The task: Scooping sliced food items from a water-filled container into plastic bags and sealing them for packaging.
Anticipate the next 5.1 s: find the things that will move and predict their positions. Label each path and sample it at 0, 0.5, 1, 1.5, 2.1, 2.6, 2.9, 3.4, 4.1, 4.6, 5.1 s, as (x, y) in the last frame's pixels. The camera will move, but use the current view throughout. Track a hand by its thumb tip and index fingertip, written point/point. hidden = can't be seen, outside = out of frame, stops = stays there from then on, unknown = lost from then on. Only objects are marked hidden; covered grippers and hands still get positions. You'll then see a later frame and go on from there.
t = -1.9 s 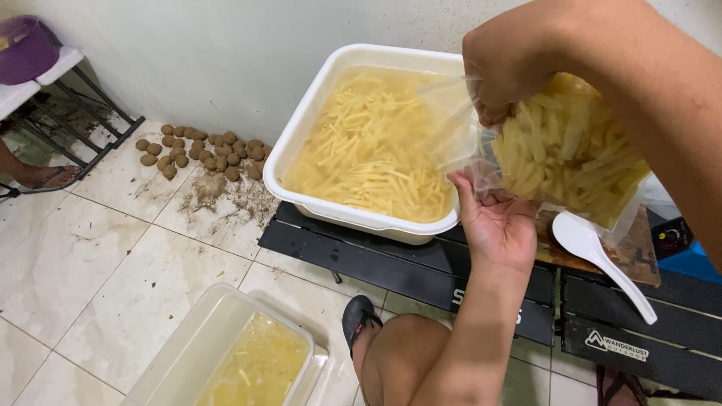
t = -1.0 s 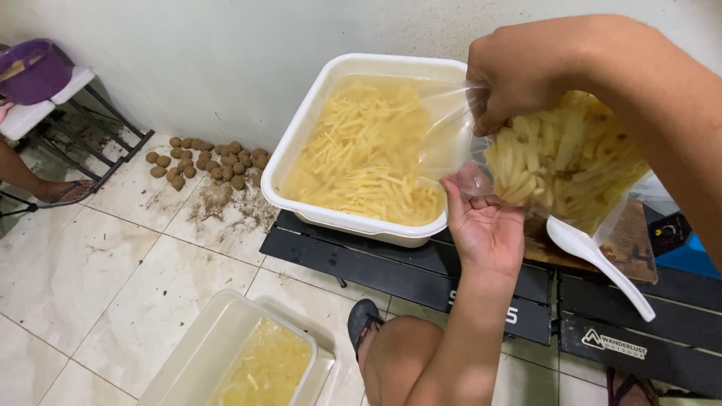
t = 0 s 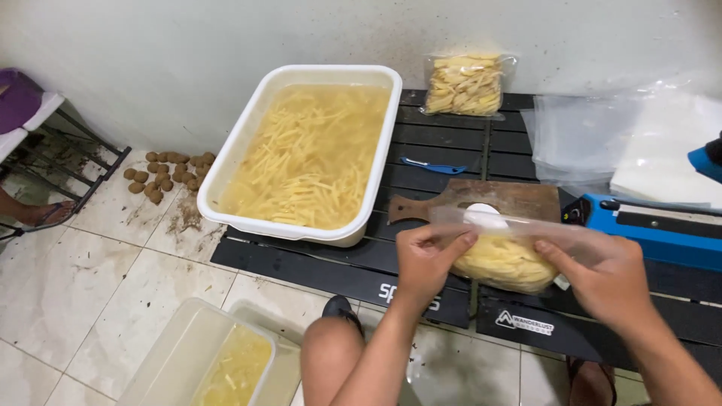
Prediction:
clear plastic bag of potato strips: (504, 250) (505, 257) (504, 259) (502, 261) (509, 257) (508, 258) (506, 259) (509, 257) (505, 257) (509, 261) (510, 268)
left hand: (476, 235)/(472, 227) (461, 245)/(461, 236) (451, 237)/(457, 237) (444, 233)/(450, 232) (452, 247)/(449, 235) (451, 254)/(447, 231) (447, 251)/(447, 240) (456, 259)/(455, 256) (444, 254)/(444, 254) (483, 262)/(480, 240) (484, 257)/(477, 261)
right hand: (541, 249)/(536, 235) (556, 258)/(553, 252) (561, 251)/(554, 239) (563, 250)/(547, 242) (573, 253)/(561, 247) (572, 254)/(562, 256) (572, 254)/(563, 247) (573, 252)/(557, 245) (570, 257)/(554, 247) (559, 272)/(554, 262) (540, 280)/(546, 260)

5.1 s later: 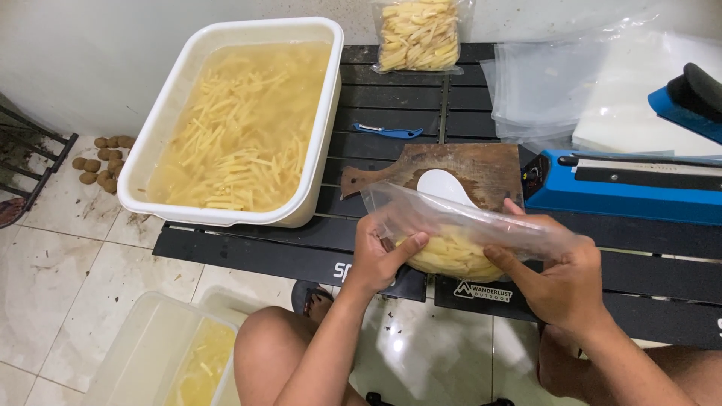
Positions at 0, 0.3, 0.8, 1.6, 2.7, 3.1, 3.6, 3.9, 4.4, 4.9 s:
clear plastic bag of potato strips: (457, 241) (453, 242) (451, 246) (459, 244) (453, 244) (440, 138) (417, 30) (428, 35) (428, 39) (483, 171)
left hand: (427, 232)/(421, 236) (428, 237)/(415, 235) (446, 243)/(446, 223) (417, 230)/(436, 229) (394, 241)/(395, 248) (377, 77)/(386, 88) outside/(374, 7) outside/(377, 18) outside/(395, 14) (419, 114)/(420, 129)
right hand: (489, 252)/(497, 228) (488, 250)/(491, 233) (478, 257)/(473, 244) (516, 237)/(479, 241) (515, 241)/(502, 255) (518, 66)/(502, 95) outside/(451, 9) outside/(452, 6) outside/(451, 10) (581, 116)/(547, 138)

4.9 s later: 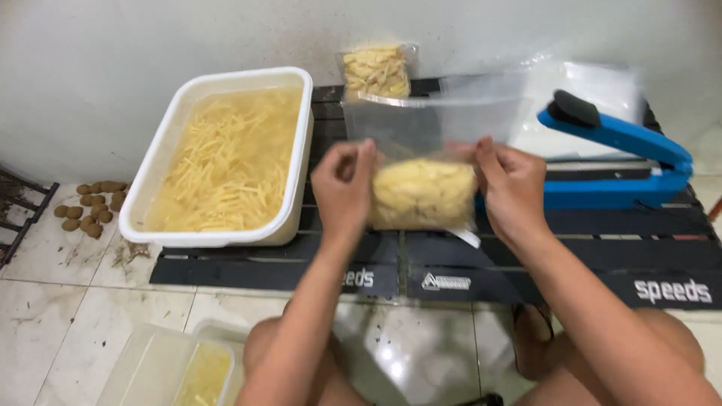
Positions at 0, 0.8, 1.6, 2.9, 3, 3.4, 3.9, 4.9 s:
clear plastic bag of potato strips: (423, 180) (532, 240) (536, 228) (523, 232) (519, 232) (454, 202) (318, 157) (285, 145)
left hand: (370, 143)/(374, 154) (532, 242)/(517, 220) (528, 230)/(521, 220) (515, 226)/(508, 220) (508, 222)/(501, 219) (422, 188)/(427, 189) (277, 167)/(307, 136) (251, 171)/(286, 131)
right hand: (484, 136)/(466, 153) (536, 237)/(552, 228) (530, 231)/(546, 212) (524, 223)/(543, 227) (532, 222)/(549, 232) (460, 170)/(470, 171) (249, 148)/(268, 123) (225, 156)/(243, 122)

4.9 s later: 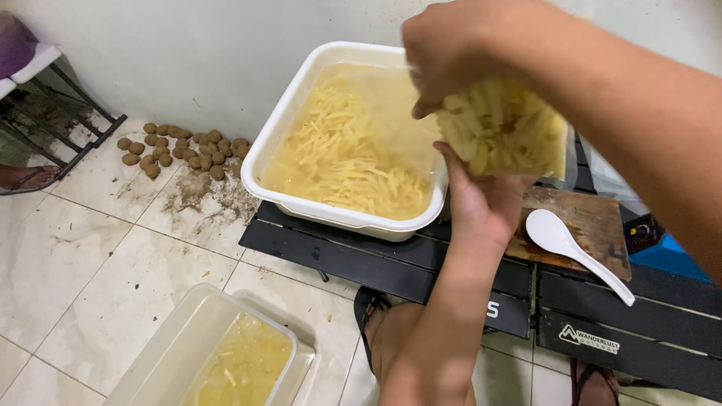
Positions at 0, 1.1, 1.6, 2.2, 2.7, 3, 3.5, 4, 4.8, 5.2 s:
clear plastic bag of potato strips: (487, 126) (515, 141) (491, 134) (494, 132) (503, 131) (514, 130) (496, 132) (480, 133) (514, 121) (508, 124)
left hand: (435, 146)/(472, 111) (467, 152)/(502, 120) (465, 140)/(496, 108) (465, 139)/(494, 107) (467, 139)/(499, 108) (470, 140)/(500, 109) (471, 136)/(495, 111) (471, 136)/(494, 110) (446, 143)/(450, 116) (430, 145)/(463, 109)
right hand: (417, 121)/(448, 88) (454, 129)/(467, 100) (442, 126)/(454, 80) (439, 130)/(462, 87) (449, 129)/(470, 89) (451, 126)/(472, 82) (451, 123)/(455, 87) (448, 117)/(437, 87) (457, 101)/(470, 96) (447, 108)/(459, 101)

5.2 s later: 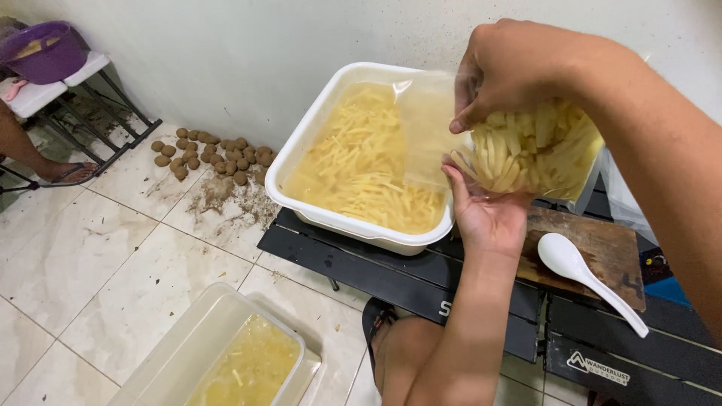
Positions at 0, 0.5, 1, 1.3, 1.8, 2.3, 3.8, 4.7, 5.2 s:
clear plastic bag of potato strips: (517, 149) (514, 150) (516, 152) (518, 152) (536, 157) (673, 280) outside (720, 325) outside
left hand: (442, 164)/(475, 132) (440, 166)/(477, 131) (447, 165)/(487, 132) (445, 167)/(488, 132) (455, 157)/(476, 132) (658, 234)/(659, 226) (687, 291)/(682, 293) (682, 294)/(657, 289) (702, 309)/(692, 305)
right hand: (457, 131)/(469, 125) (449, 135)/(464, 125) (452, 141)/(467, 129) (454, 140)/(469, 127) (484, 120)/(493, 116) outside/(721, 258) outside outside outside

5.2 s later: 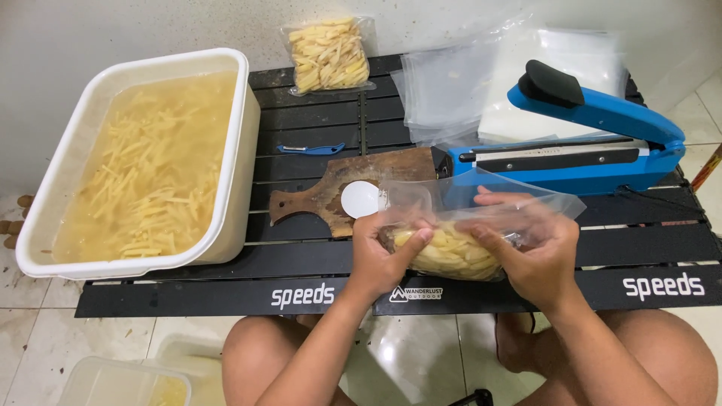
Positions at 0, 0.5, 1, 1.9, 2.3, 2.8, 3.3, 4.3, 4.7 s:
clear plastic bag of potato strips: (455, 239) (455, 238) (448, 242) (453, 242) (453, 242) (453, 241) (447, 238) (451, 248) (448, 252)
left hand: (434, 228)/(430, 226) (440, 241)/(428, 214) (451, 248)/(449, 235) (444, 235)/(440, 232) (444, 237)/(440, 235) (437, 240)/(435, 239) (421, 234)/(424, 231) (419, 256)/(424, 251) (409, 256)/(403, 260)
right hand: (467, 228)/(472, 211) (461, 227)/(472, 210) (474, 244)/(487, 215) (459, 255)/(480, 188) (460, 250)/(473, 197) (490, 240)/(471, 230) (502, 247)/(509, 189) (513, 262)/(512, 264) (515, 263)/(522, 264)

